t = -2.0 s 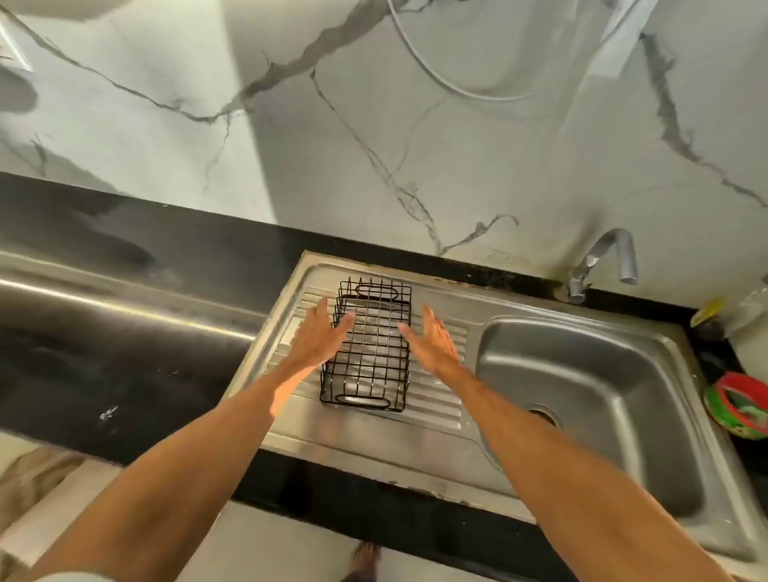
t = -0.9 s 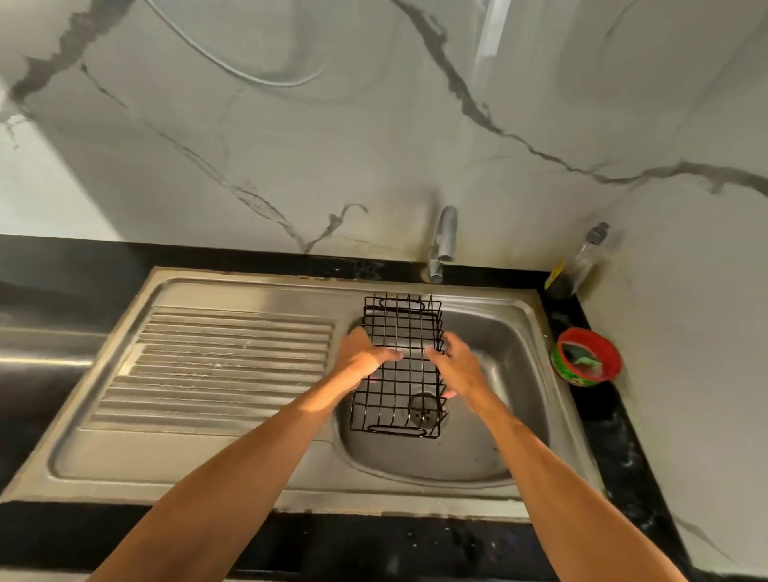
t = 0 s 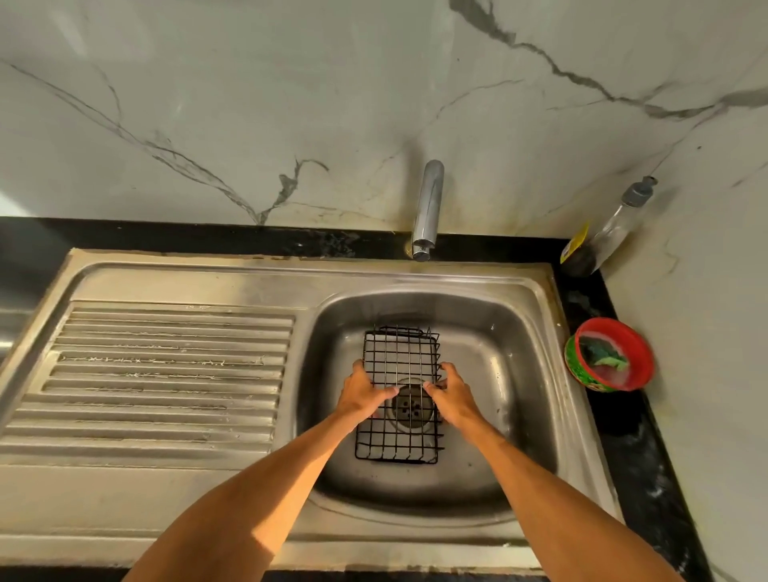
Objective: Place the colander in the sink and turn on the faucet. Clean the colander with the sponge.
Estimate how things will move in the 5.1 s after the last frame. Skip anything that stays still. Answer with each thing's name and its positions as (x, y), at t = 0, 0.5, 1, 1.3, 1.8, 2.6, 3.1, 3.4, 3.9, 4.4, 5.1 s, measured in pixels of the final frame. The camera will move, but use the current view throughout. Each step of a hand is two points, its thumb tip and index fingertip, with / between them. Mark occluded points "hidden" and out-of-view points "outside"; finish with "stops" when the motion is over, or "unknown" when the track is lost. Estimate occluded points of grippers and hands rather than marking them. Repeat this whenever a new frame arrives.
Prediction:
green sponge: (605, 356) (605, 356) (605, 356) (605, 356) (605, 356) (590, 343) (543, 334) (489, 364) (489, 357) (493, 353) (450, 305)
chrome faucet lever handle: (421, 251) (421, 251) (414, 250) (405, 253) stops
left hand: (402, 394)/(366, 366) (383, 288)/(358, 253) (370, 285)/(353, 247) (377, 304)/(370, 271) (500, 346)/(502, 311) (510, 350)/(509, 317) (434, 354)/(430, 330) (432, 388)/(399, 363) (442, 384)/(405, 343) (437, 378)/(395, 336) (386, 364)/(373, 320)
right hand: (424, 383)/(437, 365) (414, 285)/(431, 243) (416, 290)/(398, 245) (429, 303)/(413, 258) (551, 344)/(546, 319) (585, 351)/(594, 334) (532, 334)/(540, 317) (474, 361)/(481, 349) (477, 355)/(483, 344) (482, 354)/(489, 337) (452, 317)/(442, 294)

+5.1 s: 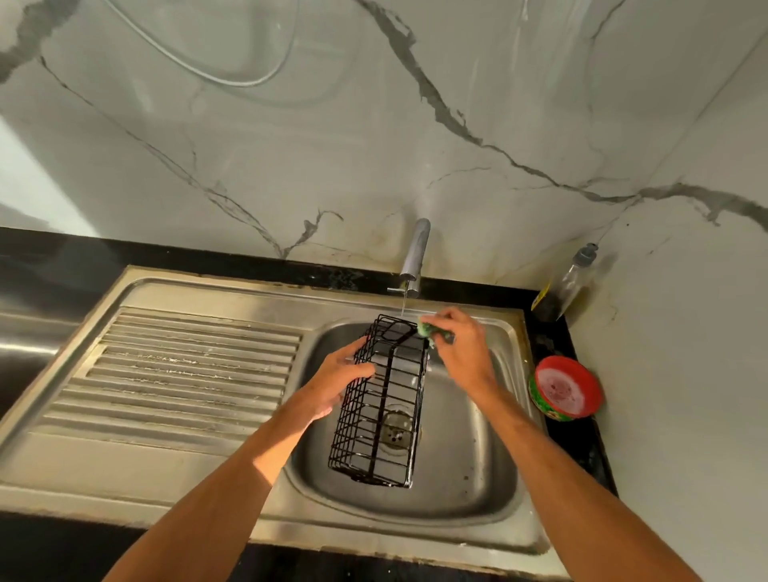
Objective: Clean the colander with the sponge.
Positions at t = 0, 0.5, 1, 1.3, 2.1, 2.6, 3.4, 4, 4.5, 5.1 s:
black wire basket colander: (382, 402) (366, 383) (366, 384) (348, 378) (365, 365) (368, 362) (399, 376) (401, 385) (400, 370) (396, 368)
green sponge: (428, 329) (393, 360) (386, 369) (385, 362) (391, 342) (386, 343) (393, 335) (345, 332) (338, 332) (312, 339)
left hand: (374, 374)/(367, 339) (361, 355)/(346, 327) (353, 365)/(331, 340) (340, 378)/(300, 362) (359, 383)/(312, 365) (359, 380)/(321, 367) (390, 388)/(344, 368) (392, 389)/(336, 373) (381, 381)/(329, 370) (357, 386)/(327, 368)
right hand: (429, 339)/(423, 320) (400, 371)/(387, 358) (387, 381)/(376, 364) (382, 374)/(373, 355) (397, 353)/(389, 334) (396, 369)/(382, 345) (404, 346)/(392, 328) (363, 333)/(346, 323) (347, 355)/(327, 335) (318, 372)/(304, 347)

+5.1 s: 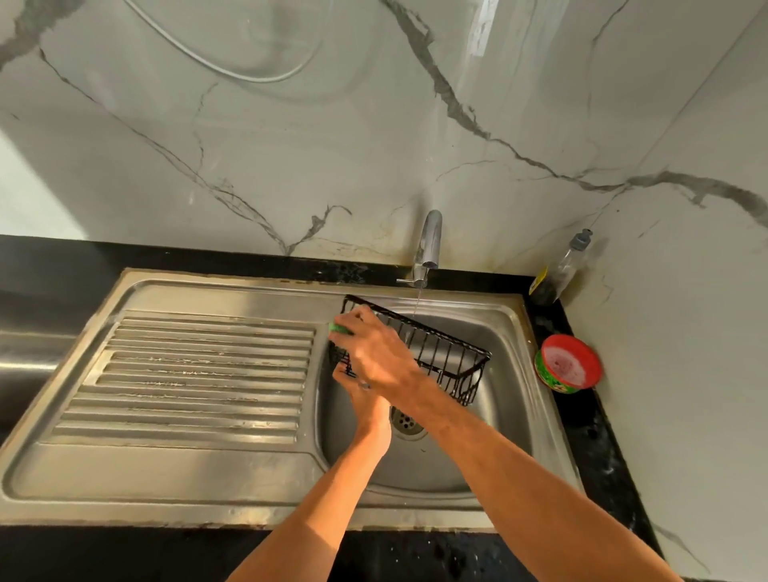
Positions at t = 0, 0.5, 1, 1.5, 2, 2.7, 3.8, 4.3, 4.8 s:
black wire basket colander: (414, 354) (396, 349) (387, 347) (381, 343) (378, 340) (373, 339) (413, 354) (440, 360) (416, 358)
green sponge: (341, 329) (378, 343) (439, 329) (427, 327) (448, 328) (415, 341) (466, 330) (475, 317) (449, 314)
left hand: (385, 372)/(351, 357) (389, 353)/(343, 357) (386, 366)/(343, 355) (378, 360)/(338, 352) (372, 355)/(336, 353) (367, 352)/(333, 350) (375, 372)/(401, 393) (421, 398)/(406, 329) (417, 383)/(401, 325)
right hand: (351, 360)/(335, 336) (382, 358)/(374, 342) (452, 343)/(440, 323) (442, 350)/(424, 332) (458, 340)/(446, 323) (429, 355)/(409, 345) (456, 337)/(451, 325) (467, 327)/(461, 311) (445, 321)/(450, 297)

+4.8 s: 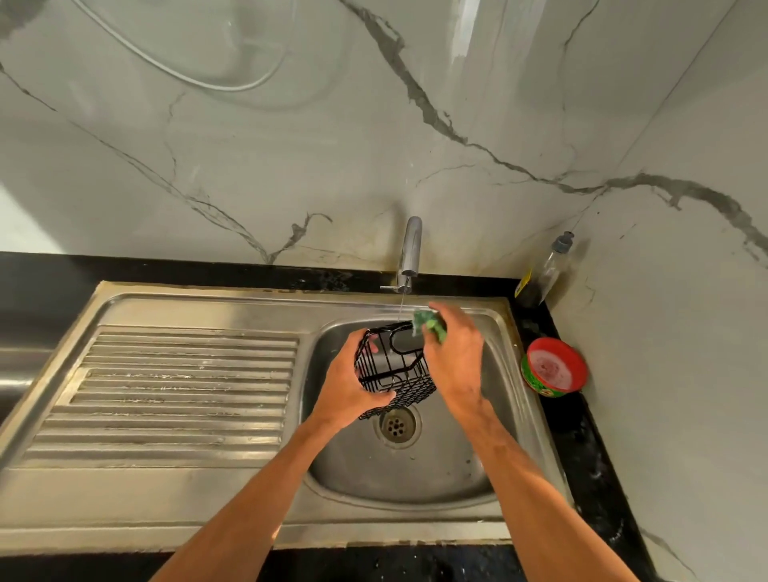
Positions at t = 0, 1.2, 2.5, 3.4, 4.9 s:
green sponge: (428, 323) (444, 321) (392, 367) (408, 332) (424, 333)
left hand: (397, 394)/(380, 335) (391, 398)/(370, 338) (388, 390)/(363, 337) (389, 390)/(366, 333) (371, 396)/(348, 341)
right hand: (425, 330)/(428, 305) (444, 326)/(435, 306) (393, 372)/(378, 359) (423, 340)/(400, 325) (436, 348)/(422, 330)

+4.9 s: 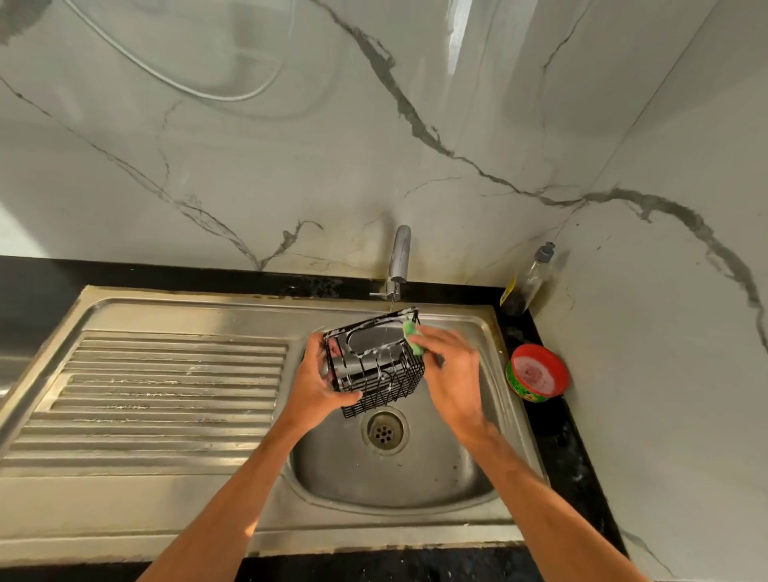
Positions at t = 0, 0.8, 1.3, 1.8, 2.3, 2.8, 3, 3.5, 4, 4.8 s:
black wire basket colander: (374, 362) (368, 370) (383, 363) (399, 354) (385, 362) (383, 358) (378, 358) (381, 356) (378, 360) (398, 358)
green sponge: (413, 336) (406, 340) (411, 330) (340, 348) (425, 326) (393, 324) (399, 322) (445, 314) (405, 345) (372, 334)
left hand: (360, 399)/(339, 344) (350, 417)/(306, 348) (379, 397)/(348, 332) (377, 392)/(344, 334) (377, 397)/(345, 335) (372, 392)/(336, 331) (368, 393)/(332, 332) (368, 388)/(328, 331) (369, 389)/(331, 330) (378, 383)/(345, 329)
right hand: (424, 351)/(411, 333) (411, 351)/(401, 334) (415, 337)/(409, 317) (365, 359)/(340, 347) (434, 339)/(427, 317) (409, 337)/(395, 318) (412, 339)/(400, 319) (450, 325)/(445, 307) (420, 352)/(403, 335) (387, 343)/(368, 328)

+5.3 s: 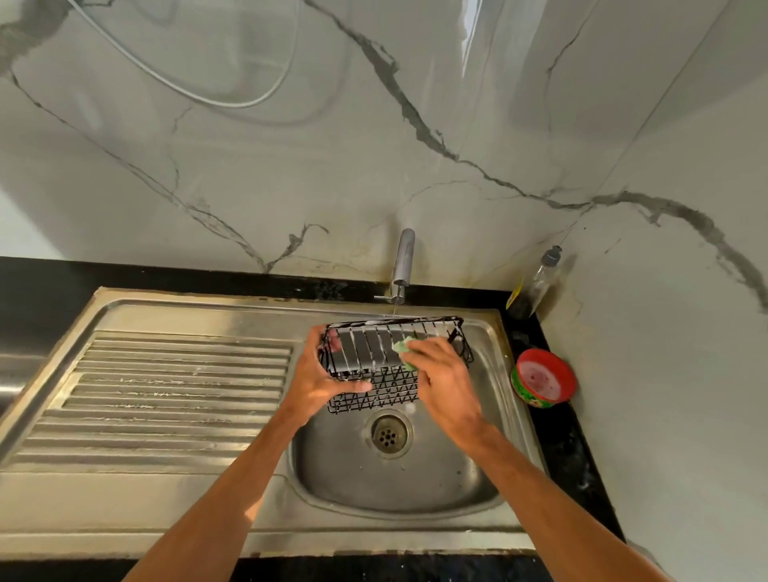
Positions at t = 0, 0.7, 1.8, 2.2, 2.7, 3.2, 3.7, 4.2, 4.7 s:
black wire basket colander: (386, 362) (376, 369) (391, 395) (408, 372) (396, 359) (400, 355) (388, 356) (384, 360) (383, 377)
green sponge: (406, 352) (414, 326) (443, 327) (441, 330) (385, 336) (359, 338) (411, 329) (396, 344) (425, 327)
left hand: (377, 392)/(340, 332) (361, 397)/(325, 338) (357, 430)/(334, 378) (396, 406)/(363, 359) (396, 387)/(366, 333) (390, 384)/(361, 333) (392, 382)/(361, 326) (391, 380)/(355, 331) (375, 356)/(336, 341)
right hand: (418, 373)/(402, 354) (428, 333)/(415, 316) (444, 344)/(447, 321) (447, 340)/(441, 320) (402, 346)/(387, 325) (375, 353)/(359, 337) (422, 346)/(411, 323) (411, 358)/(393, 338) (428, 341)/(428, 315)

